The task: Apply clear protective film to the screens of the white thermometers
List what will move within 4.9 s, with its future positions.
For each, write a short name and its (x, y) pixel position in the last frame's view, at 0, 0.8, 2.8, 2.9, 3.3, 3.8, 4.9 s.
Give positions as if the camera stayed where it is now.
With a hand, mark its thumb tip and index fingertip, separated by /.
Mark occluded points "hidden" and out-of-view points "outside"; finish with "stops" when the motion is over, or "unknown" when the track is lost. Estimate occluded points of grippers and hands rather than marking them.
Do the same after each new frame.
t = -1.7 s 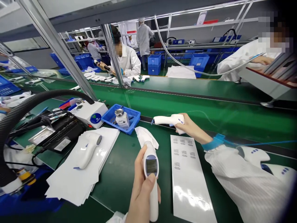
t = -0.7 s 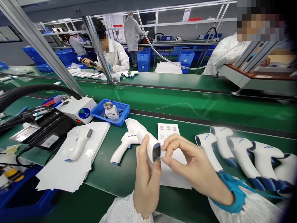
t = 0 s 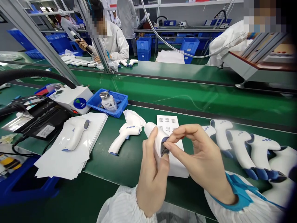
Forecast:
white infrared thermometer: (157, 140) (150, 139) (160, 157) (162, 158) (162, 155) (158, 157) (176, 94)
left hand: (162, 149)/(154, 129) (157, 153)/(154, 135) unknown
right hand: (168, 143)/(174, 135) (168, 151)/(169, 140) (163, 146)/(153, 139) (163, 141)/(154, 141) (158, 158)/(151, 141) (175, 138)/(172, 132) (173, 101)/(177, 99)

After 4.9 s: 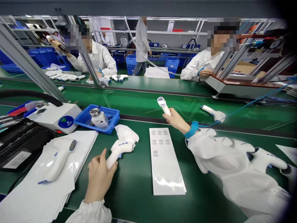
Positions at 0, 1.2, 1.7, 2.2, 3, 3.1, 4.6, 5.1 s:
white infrared thermometer: (165, 108) (125, 157) (108, 159) (88, 162) stops
white infrared thermometer: (214, 114) (214, 114) (192, 110) (166, 118) (149, 151) (150, 152) (168, 164) (168, 163)
left hand: (115, 159)/(104, 149) (126, 145)/(114, 136) unknown
right hand: (163, 114)/(166, 113) (137, 188)/(129, 168) (173, 115)/(175, 111) (173, 124)/(170, 110) (164, 154)/(160, 153) (161, 151)/(158, 153) (167, 151)/(168, 153) (167, 151)/(168, 153)

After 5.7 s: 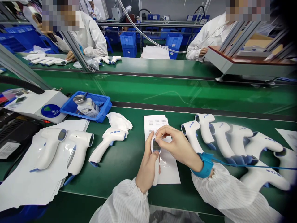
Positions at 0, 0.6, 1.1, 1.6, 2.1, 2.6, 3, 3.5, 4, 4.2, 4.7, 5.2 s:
white infrared thermometer: (106, 141) (106, 141) (106, 141) (106, 141) (106, 141) (106, 141) (107, 137) (148, 158) (148, 147) (149, 147) (149, 145) (150, 144)
white infrared thermometer: (156, 152) (156, 152) hidden (141, 137) hidden (144, 115) (154, 84) stops
left hand: (156, 148)/(151, 133) (156, 149)/(151, 133) (150, 141)/(150, 130) (149, 142)/(146, 131) (159, 150)/(152, 130) (135, 141)/(130, 124) (108, 143)/(96, 134) (158, 147)/(142, 132) (155, 139)/(143, 126) (157, 139)/(145, 126) (157, 136)/(146, 123) (157, 138)/(148, 123)
right hand: (159, 139)/(158, 142) (159, 139)/(159, 142) (159, 136)/(159, 138) (155, 144)/(158, 142) (153, 139)/(153, 134) (153, 126)/(154, 121) (149, 110)/(149, 104) (157, 130)/(154, 126) (164, 132)/(163, 128) (164, 129)/(162, 130) (163, 139)/(163, 142) (156, 138)/(156, 140)

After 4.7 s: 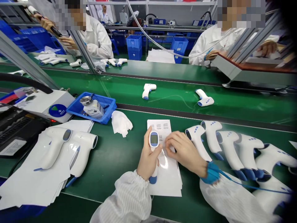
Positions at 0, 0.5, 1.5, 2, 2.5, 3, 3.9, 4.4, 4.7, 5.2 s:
white infrared thermometer: (154, 151) (154, 150) (153, 150) (153, 149) (153, 149) (152, 149) (171, 84) (168, 81) stops
white infrared thermometer: (204, 98) (204, 98) (204, 98) (204, 98) (204, 98) (204, 98) (204, 98) (145, 88) (145, 100) (151, 154)
left hand: (162, 142)/(151, 127) (162, 144)/(153, 128) (160, 146)/(152, 127) (160, 147)/(152, 128) (156, 142)/(151, 128) (157, 145)/(151, 128) (155, 144)/(157, 135) (153, 144)/(156, 137) (154, 137)/(139, 124) (158, 143)/(148, 128)
right hand: (168, 145)/(168, 148) (161, 144)/(161, 146) (157, 134)/(157, 135) (156, 133)/(157, 135) (157, 133)/(157, 135) (152, 140)/(152, 132) (173, 97)/(176, 93) (154, 94)/(153, 90) (159, 115)/(160, 115) (163, 175)/(157, 166)

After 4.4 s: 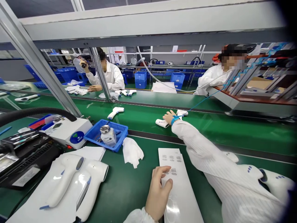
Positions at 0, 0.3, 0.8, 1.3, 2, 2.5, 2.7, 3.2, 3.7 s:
white infrared thermometer: (162, 123) (171, 138) (181, 194) (182, 191) (181, 194) (178, 191) stops
left hand: (170, 179)/(171, 171) (170, 171)/(153, 154) (176, 178)/(161, 158) (176, 178)/(162, 159) (178, 177)/(164, 158) (177, 181)/(165, 158) (177, 181)/(166, 159) unknown
right hand: (163, 122)/(162, 118) (171, 144)/(172, 144) outside/(177, 212) (176, 167)/(174, 169) (182, 187)/(184, 190) (173, 168)/(173, 170) (172, 166)/(173, 169) (174, 168)/(174, 170) (172, 165)/(173, 169)

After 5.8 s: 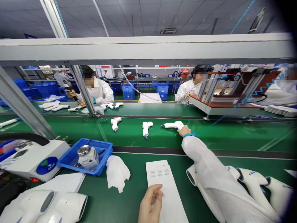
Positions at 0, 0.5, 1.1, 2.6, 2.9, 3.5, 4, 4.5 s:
white infrared thermometer: (174, 126) (167, 213) (144, 198) outside outside outside outside (158, 135)
left hand: (161, 189)/(162, 189) (164, 199)/(146, 177) (149, 177)/(140, 159) (174, 215)/(160, 186) outside/(159, 186) (167, 216)/(158, 188) (168, 217)/(154, 188) (168, 213)/(159, 186)
right hand: (176, 126)/(178, 124) (170, 196)/(157, 181) (156, 182)/(153, 185) (171, 201)/(171, 202) (172, 201)/(171, 204) (170, 198)/(171, 202) (167, 181)/(167, 189) (157, 140)/(160, 137)

